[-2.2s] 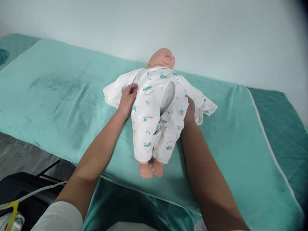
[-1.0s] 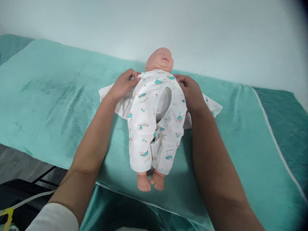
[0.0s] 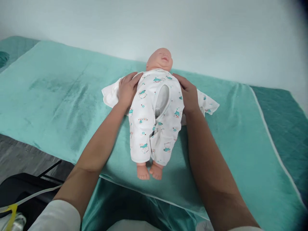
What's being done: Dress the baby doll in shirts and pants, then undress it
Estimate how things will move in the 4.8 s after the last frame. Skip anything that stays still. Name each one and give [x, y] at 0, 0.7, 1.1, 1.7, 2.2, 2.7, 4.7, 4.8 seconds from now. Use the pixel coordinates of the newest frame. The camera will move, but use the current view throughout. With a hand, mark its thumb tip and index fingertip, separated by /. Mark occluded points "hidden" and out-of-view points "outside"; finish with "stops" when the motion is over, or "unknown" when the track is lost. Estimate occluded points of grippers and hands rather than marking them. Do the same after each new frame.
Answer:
white patterned baby pants: [156, 114] [135, 165] [120, 162] hidden [152, 171] [168, 196] [154, 135] [155, 136]
left hand: [138, 83]/[143, 75] [132, 157]/[132, 150] [127, 157]/[131, 156] [122, 167]/[123, 166] [144, 175]/[155, 168] [157, 177]/[156, 172] unknown
right hand: [174, 82]/[170, 78] [149, 165]/[149, 160] [138, 161]/[142, 158] [142, 176]/[141, 180] [161, 162]/[161, 158] [166, 178]/[164, 177] [167, 129]/[162, 131] [168, 131]/[163, 131]

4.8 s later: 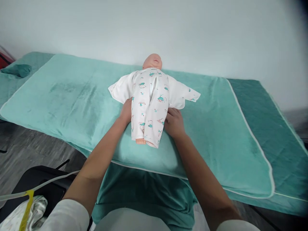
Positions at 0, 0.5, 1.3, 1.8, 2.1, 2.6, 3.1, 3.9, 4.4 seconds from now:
white patterned baby pants: [150, 106] [149, 108] [147, 126] stops
white patterned baby shirt: [175, 90] [175, 90] [171, 92] [153, 91] [147, 87] [149, 90] [153, 98] [154, 97] [152, 99]
left hand: [141, 105]/[140, 105] [128, 111]/[131, 114] [115, 99]/[114, 99] [118, 97]/[119, 100] [138, 91]/[141, 93] [149, 101]/[149, 106] [151, 71]/[152, 72] [152, 71]/[153, 70] [152, 73]/[153, 68]
right hand: [163, 116]/[159, 117] [170, 120]/[164, 120] [187, 91]/[190, 95] [161, 71]/[161, 74] [151, 80]/[152, 73] [159, 76]/[160, 73] [157, 74]/[158, 76] [155, 72]/[156, 70] [152, 78]/[153, 72]

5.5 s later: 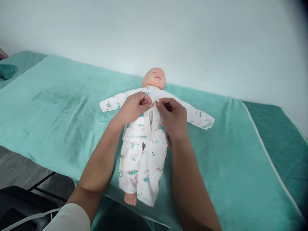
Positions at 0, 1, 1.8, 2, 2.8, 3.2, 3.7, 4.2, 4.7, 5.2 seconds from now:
white patterned baby shirt: [152, 116] [152, 117] [150, 118] [149, 118] [149, 118] [151, 118] [152, 117] [151, 118] [151, 118] [151, 109]
left hand: [152, 105]/[150, 106] [151, 100]/[152, 102] [153, 102]/[148, 98] [154, 102]/[148, 100] [149, 104]/[150, 102] [149, 105]/[151, 102] [151, 103]/[153, 103] [151, 103]/[152, 104] [150, 105]/[154, 101] [149, 113]/[149, 115]
right hand: [157, 103]/[157, 104] [150, 108]/[155, 104] [148, 110]/[157, 103] [149, 109]/[157, 104] [150, 109]/[155, 105] [154, 109]/[156, 103] [154, 108]/[156, 104] [154, 108]/[155, 105] [153, 108]/[156, 104] [148, 123]/[160, 122]

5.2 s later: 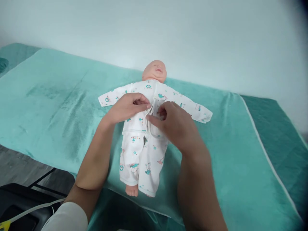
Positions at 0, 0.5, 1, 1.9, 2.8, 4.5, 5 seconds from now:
white patterned baby shirt: [152, 103] [151, 99] [151, 100] [153, 101] [153, 101] [145, 109] [149, 110]
left hand: [150, 106]/[149, 109] [148, 111]/[150, 111] [152, 112]/[151, 114] [156, 111]/[154, 112] [156, 112]/[153, 113] [24, 210]/[22, 210] [22, 207]/[20, 213]
right hand: [148, 117]/[161, 116] [154, 117]/[154, 119] [158, 109]/[161, 115] [158, 107]/[158, 118] [150, 117]/[158, 112] [148, 136]/[153, 117] [165, 144]/[172, 132]

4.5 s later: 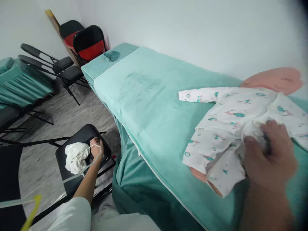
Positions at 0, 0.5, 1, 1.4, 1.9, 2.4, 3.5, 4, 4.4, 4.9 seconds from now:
white patterned baby pants: [217, 157] [217, 157] [217, 157] [217, 157] [217, 157] [217, 157] [228, 153] [226, 156] [223, 156] [223, 158]
white patterned baby shirt: [245, 112] [253, 114] stops
left hand: [101, 140]/[99, 139] [96, 139]/[93, 140] [96, 138]/[93, 141] [96, 138]/[93, 140] [98, 138]/[97, 141] [134, 150]/[131, 153] [195, 167]/[199, 159] [190, 163]/[195, 161] [188, 162]/[193, 158] [186, 161]/[188, 158]
right hand: [241, 139]/[263, 123] [259, 160]/[280, 153] [261, 162]/[279, 154] [269, 161]/[282, 154] [256, 167]/[277, 153] [264, 158]/[280, 162] [198, 169]/[202, 162] [204, 177]/[210, 175] [219, 185]/[227, 192] [214, 191]/[214, 194]

